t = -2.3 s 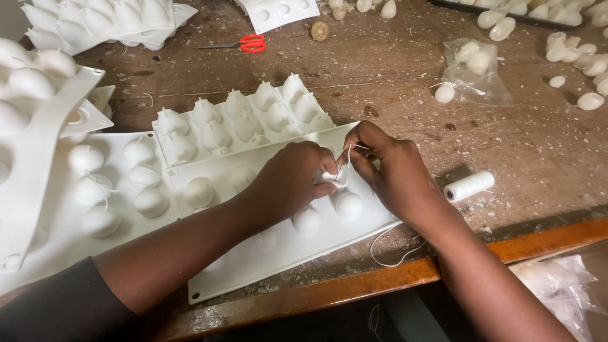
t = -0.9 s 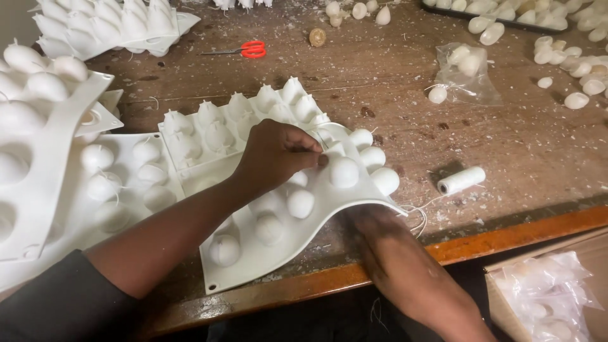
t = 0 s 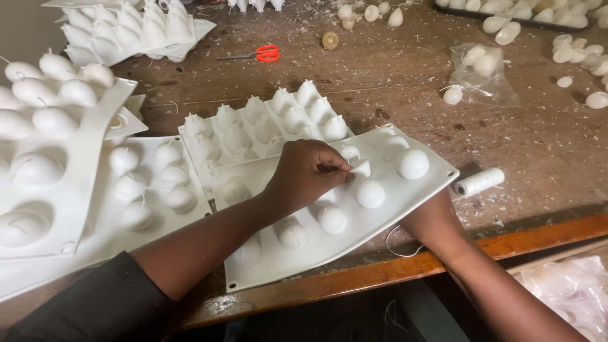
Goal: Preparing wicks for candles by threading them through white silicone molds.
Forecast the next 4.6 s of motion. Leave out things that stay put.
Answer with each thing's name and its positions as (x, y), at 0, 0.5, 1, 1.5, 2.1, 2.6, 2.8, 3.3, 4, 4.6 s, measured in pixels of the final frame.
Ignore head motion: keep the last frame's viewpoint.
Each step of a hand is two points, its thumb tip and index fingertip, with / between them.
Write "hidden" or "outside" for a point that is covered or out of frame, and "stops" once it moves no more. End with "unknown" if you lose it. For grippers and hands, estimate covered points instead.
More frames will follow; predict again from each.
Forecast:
thin metal needle: (346, 171) (350, 174) (349, 178) hidden hidden hidden hidden (412, 192) (391, 198) (404, 191)
white wick thread: (401, 253) (395, 250) (393, 251) (394, 251) (390, 253) (425, 236) (425, 235) (406, 254) (398, 251) (401, 252)
left hand: (349, 177)/(348, 169) (347, 186)/(348, 177) (352, 187)/(352, 174) (350, 193)/(349, 173) (348, 197)/(347, 180) (350, 190)/(346, 177) (352, 180)/(346, 156) (355, 190)/(365, 176) (361, 182)/(357, 178) (361, 190)/(359, 177)
right hand: (386, 189)/(390, 172) (398, 215)/(401, 207) (399, 213)/(401, 208) (395, 212)/(398, 206) (399, 228)/(401, 215) (476, 208)/(467, 197) (524, 196)/(515, 196) (425, 201)/(423, 192) (404, 213)/(401, 201) (415, 207)/(412, 194)

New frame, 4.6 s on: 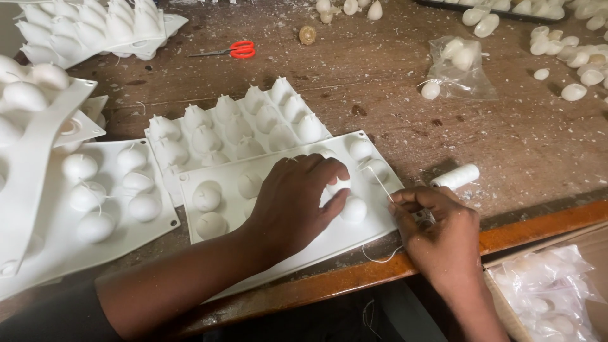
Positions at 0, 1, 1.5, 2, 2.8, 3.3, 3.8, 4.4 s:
white silicone mold with round cavities: (296, 211) (301, 213) (301, 212) (301, 212) (307, 212) (309, 210) (304, 206) (315, 202)
thin metal needle: (388, 195) (345, 164) (342, 162) (350, 165) (350, 170) (352, 169) (332, 151) (338, 161)
white wick thread: (385, 258) (389, 258) (389, 258) (389, 257) (393, 256) (391, 254) (391, 245) (388, 248)
left hand: (343, 196)/(340, 182) (342, 193)/(337, 180) (342, 191)/(333, 180) (338, 193)/(334, 189) (343, 192)/(349, 179) (342, 189)/(344, 179) (334, 176)/(335, 166) (336, 171)/(339, 163)
right hand: (399, 211)/(396, 198) (349, 165)/(349, 165) (346, 183)/(345, 174) (349, 179)/(351, 170) (349, 177)/(352, 172) (351, 174)/(355, 165) (418, 191)/(396, 191) (369, 204)/(377, 185)

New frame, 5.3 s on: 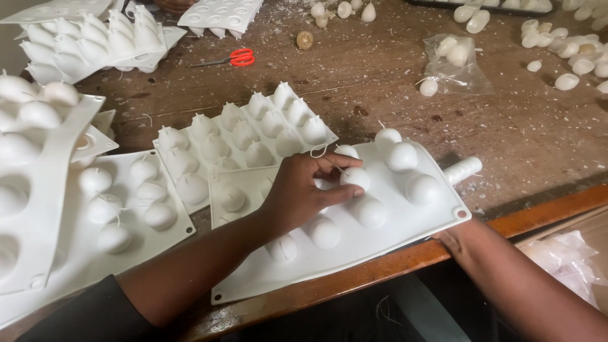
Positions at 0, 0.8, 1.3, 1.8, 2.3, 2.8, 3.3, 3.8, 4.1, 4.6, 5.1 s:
white silicone mold with round cavities: (328, 211) (324, 211) (322, 211) (325, 214) (323, 215) (327, 217) (321, 218) (321, 218) (320, 215) (318, 186) (337, 180)
thin metal needle: (340, 169) (338, 183) (336, 181) (337, 184) (338, 188) (341, 188) (336, 162) (331, 130) (350, 165) (373, 160) (341, 133)
white wick thread: (321, 152) (331, 181) (327, 178) (334, 182) (344, 186) (381, 193) (433, 201) stops
left hand: (358, 195)/(359, 169) (356, 195)/(357, 178) (354, 195)/(355, 175) (354, 196)/(356, 176) (352, 198)/(339, 168) (355, 200)/(342, 185) (350, 182)/(353, 165) (334, 145)/(341, 155) (338, 178)/(346, 184) (348, 178)/(364, 172) (327, 145)/(336, 140)
right hand: (390, 242)/(394, 227) (377, 249)/(381, 237) (376, 251)/(380, 240) (383, 203)/(388, 193) (386, 201)/(390, 191) (405, 184)/(411, 184) (471, 170)/(456, 165) (400, 156)/(393, 151) (380, 166)/(382, 145) (357, 117)/(351, 100) (416, 210)/(397, 211)

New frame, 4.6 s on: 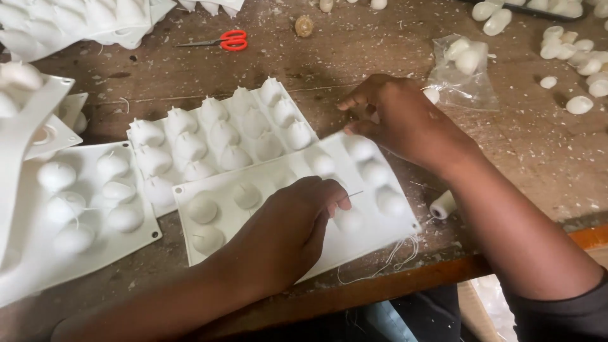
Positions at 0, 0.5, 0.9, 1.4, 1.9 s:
white silicone mold with round cavities: (295, 207) (314, 207) (310, 216) (299, 220) (296, 198)
thin metal needle: (352, 195) (325, 155) (331, 203) (340, 267) hidden
left hand: (323, 212)/(341, 206) (307, 167)/(318, 161) (343, 211)/(334, 201) (331, 281)/(315, 261) (336, 232)/(331, 221)
right hand: (348, 132)/(344, 111) (396, 246)/(374, 245) (401, 259)/(377, 253) (402, 278)/(394, 292) (418, 280)/(400, 272)

